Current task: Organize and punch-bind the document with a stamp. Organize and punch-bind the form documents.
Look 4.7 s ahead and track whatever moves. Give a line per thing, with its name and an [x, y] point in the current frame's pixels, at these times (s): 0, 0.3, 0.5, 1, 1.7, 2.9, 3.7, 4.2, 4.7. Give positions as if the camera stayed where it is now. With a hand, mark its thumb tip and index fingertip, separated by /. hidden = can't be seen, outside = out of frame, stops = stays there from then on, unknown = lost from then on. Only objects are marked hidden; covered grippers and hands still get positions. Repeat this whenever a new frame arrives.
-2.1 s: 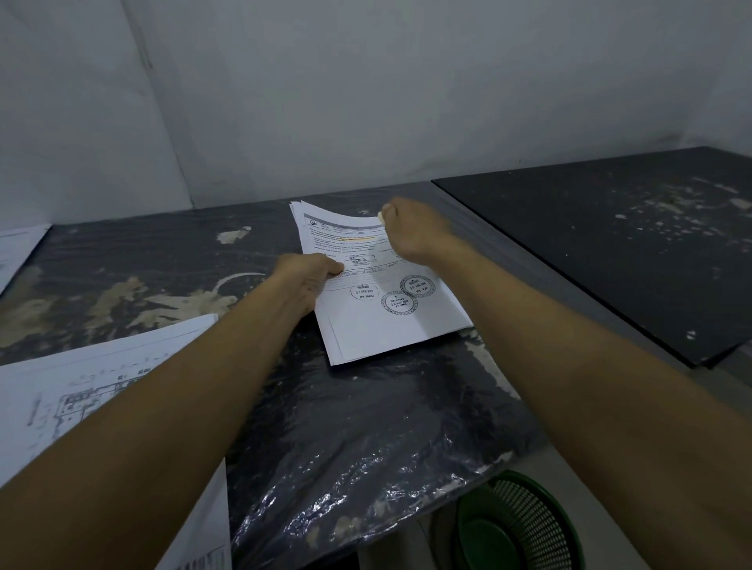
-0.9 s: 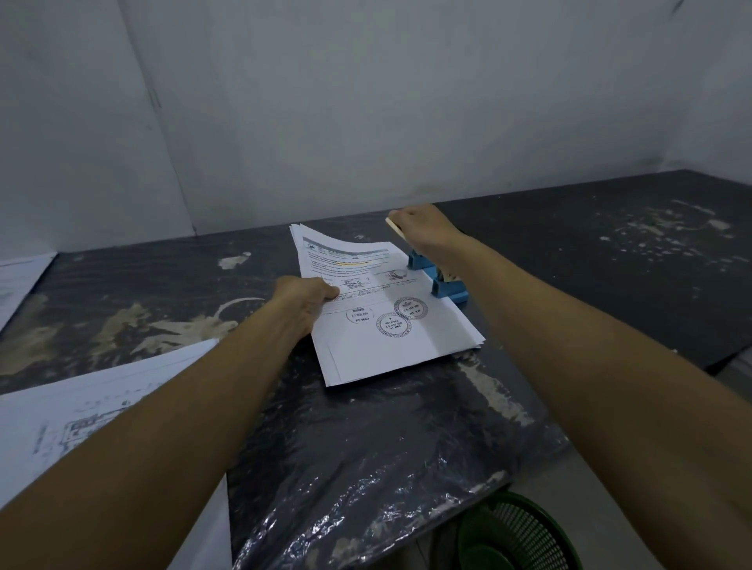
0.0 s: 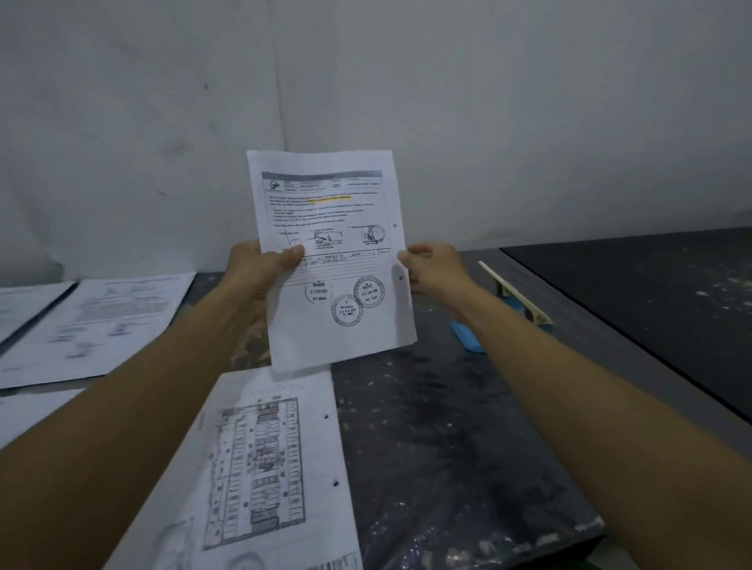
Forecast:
stamped document stack with orange highlight: [335, 259] [283, 249] [254, 248] [235, 297] [244, 302] [214, 308] stops
stack of table forms: hidden [57, 489] [57, 489] [57, 489] [57, 489] [57, 489] outside outside [88, 285]
left hand: [309, 254]/[303, 246] [256, 242]/[252, 235] [222, 262]/[216, 258] [213, 303]/[201, 300] [218, 309]/[212, 309] [74, 355]/[90, 352] [38, 439]/outside outside [72, 241]/[63, 235]
right hand: [400, 255]/[407, 252] [363, 253]/[360, 257] [339, 254]/[339, 260] [316, 297]/[313, 294] [320, 299]/[319, 303] [160, 339]/[172, 349] [78, 434]/[100, 389] [109, 344]/[121, 321] [204, 246]/[216, 237]

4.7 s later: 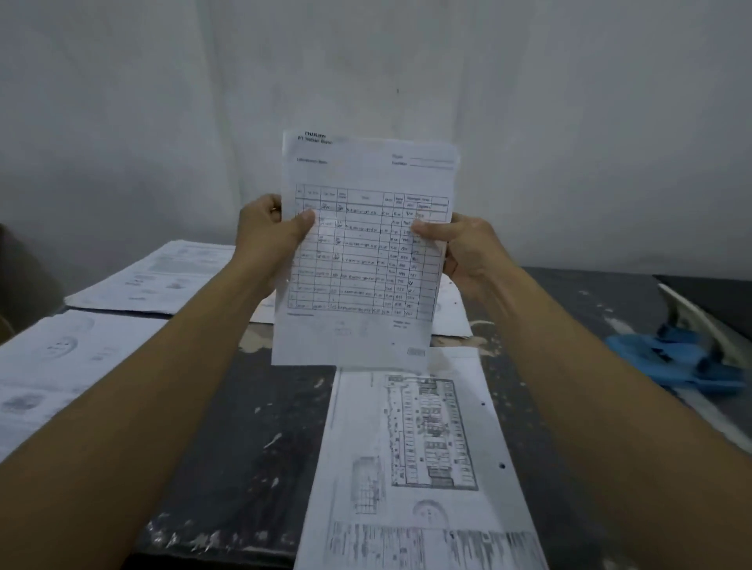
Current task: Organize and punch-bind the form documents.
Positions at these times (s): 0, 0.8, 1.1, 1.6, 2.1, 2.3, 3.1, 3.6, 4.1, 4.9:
stack of table forms: [364, 249] [585, 261] [590, 257] [592, 256] [605, 253] [607, 253] [630, 252] [641, 254] [634, 251] [609, 276]
left hand: [315, 214]/[305, 208] [507, 236]/[506, 226] [512, 234]/[505, 220] [510, 245]/[507, 233] [514, 240]/[509, 230] [515, 227]/[509, 216] [508, 227]/[500, 237] [497, 220]/[501, 237] [500, 214]/[502, 238] [488, 219]/[486, 241]
right hand: [411, 230]/[413, 224] [597, 272]/[600, 256] [600, 274]/[602, 269] [604, 285]/[608, 281] [658, 210]/[682, 136] [650, 210]/[662, 153] [654, 179]/[646, 155] [634, 195]/[644, 157] [651, 203]/[727, 129] [632, 260]/[623, 267]

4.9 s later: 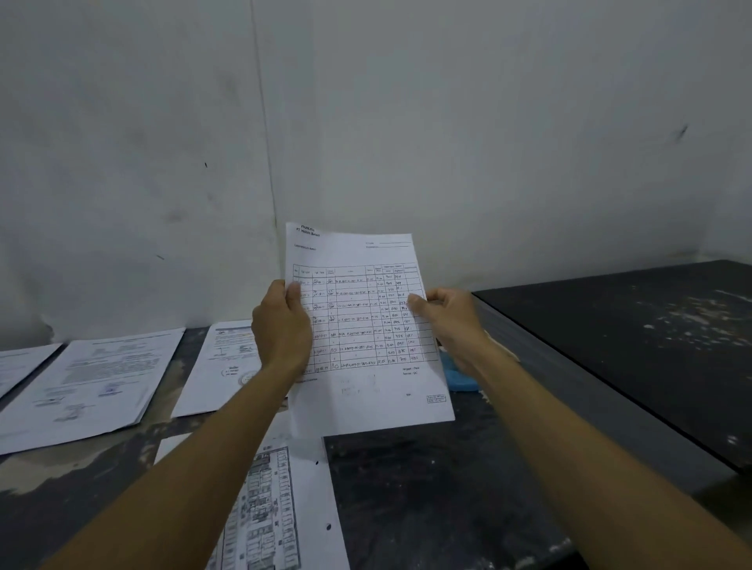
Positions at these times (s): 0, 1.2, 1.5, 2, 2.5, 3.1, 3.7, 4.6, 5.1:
stack of table forms: [361, 327] [420, 376] [427, 379] [435, 387] [437, 385] [438, 386] [430, 389] [436, 384] [393, 372]
blue hole punch with cream lever: [465, 371] [497, 356] [498, 356] [497, 356] [494, 357] [491, 357] [502, 358] [488, 357] [471, 363]
left hand: [291, 281]/[296, 300] [365, 342]/[361, 350] [374, 345]/[370, 355] [381, 353]/[383, 365] [381, 351]/[386, 364] [382, 350]/[386, 364] [380, 351]/[385, 365] [381, 352]/[389, 364] [342, 334]/[348, 348]
right hand: [412, 297]/[410, 303] [470, 311]/[459, 306] [470, 311]/[459, 308] [466, 312]/[462, 327] [464, 309]/[464, 323] [462, 317]/[460, 328] [444, 340]/[447, 345] [466, 301]/[463, 320] [462, 282]/[457, 302]

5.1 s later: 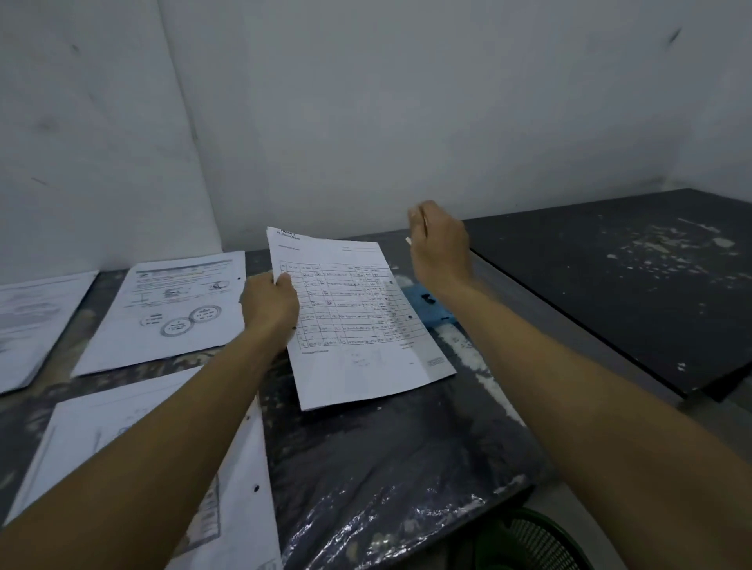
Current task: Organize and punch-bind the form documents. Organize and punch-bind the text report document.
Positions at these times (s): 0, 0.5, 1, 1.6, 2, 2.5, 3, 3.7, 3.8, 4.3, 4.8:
stack of table forms: [348, 313] [259, 314] [74, 443] outside outside outside stops
signed text report stack: [29, 323] [29, 323] [29, 323] [29, 323] [29, 323] [29, 323] [14, 337] [8, 333] [6, 336] [12, 334] [1, 327]
blue hole punch with cream lever: [432, 300] [447, 294] stops
left hand: [280, 272]/[290, 289] [166, 269]/[182, 298] outside outside outside outside outside outside outside outside outside
right hand: [418, 207]/[412, 232] [317, 282]/[320, 284] [153, 388]/[167, 384] outside outside outside outside outside/[22, 348] outside/[21, 349] outside/[27, 340] outside/[26, 336]

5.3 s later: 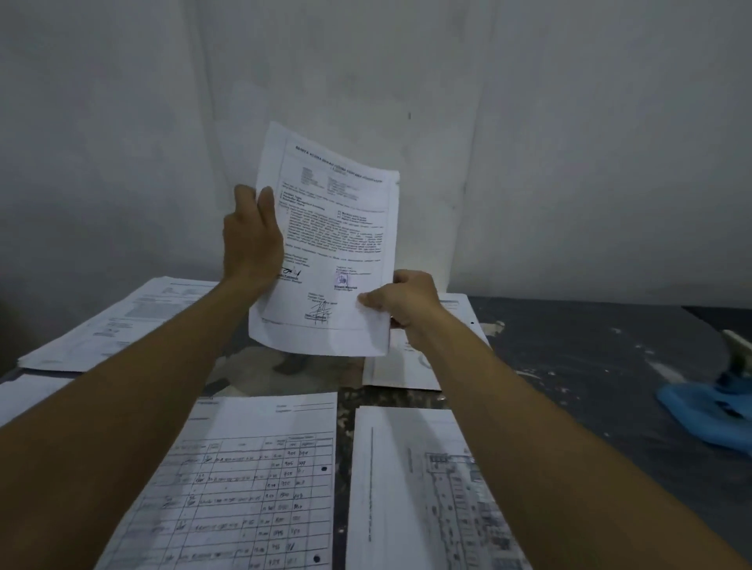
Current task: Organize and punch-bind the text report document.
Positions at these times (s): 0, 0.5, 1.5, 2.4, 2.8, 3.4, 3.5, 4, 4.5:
signed text report stack: [329, 244] [497, 233] [589, 277] [587, 285] [609, 284] [648, 301] [642, 302] [639, 291] [636, 309]
left hand: [266, 189]/[262, 207] [421, 185]/[419, 206] [528, 237]/[514, 249] [525, 249]/[515, 262] [545, 239]/[535, 255] [571, 247]/[567, 266] [571, 248]/[566, 267] [569, 237]/[565, 255] [565, 242]/[553, 266]
right hand: [357, 301]/[369, 285] [550, 274]/[551, 253] [658, 297]/[642, 298] [650, 320]/[632, 323] [679, 293]/[674, 295] outside outside [717, 275]/[720, 261] [722, 277]/[719, 269]

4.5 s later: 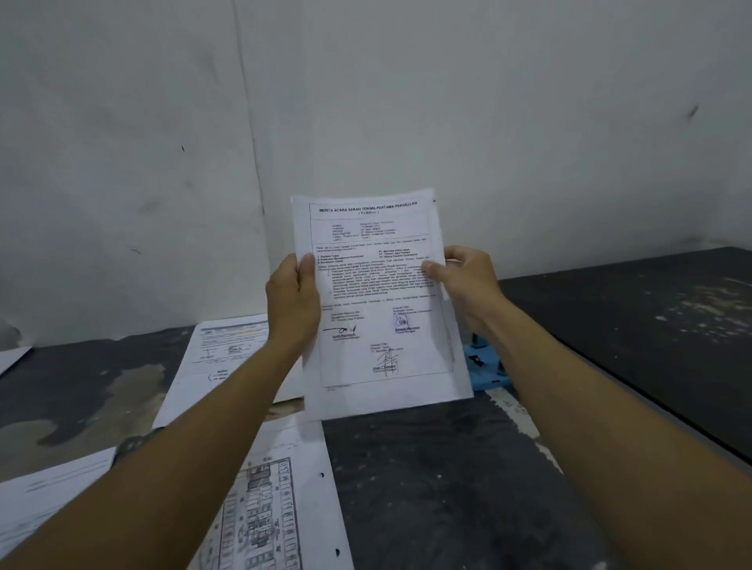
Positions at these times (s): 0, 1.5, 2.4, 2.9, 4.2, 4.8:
signed text report stack: [377, 299] [439, 377] [445, 375] [445, 376] [444, 377] [412, 364]
blue hole punch with cream lever: [485, 365] [509, 356] [506, 356] [506, 357] [505, 356] [497, 362]
left hand: [307, 253]/[312, 274] [375, 343]/[373, 351] [381, 343]/[392, 355] [381, 344]/[393, 358] [381, 345]/[391, 360] [349, 318]/[353, 337]
right hand: [425, 263]/[426, 257] [466, 299]/[463, 322] [470, 304]/[461, 320] [464, 304]/[452, 314] [467, 301]/[463, 322] [480, 284]/[474, 305]

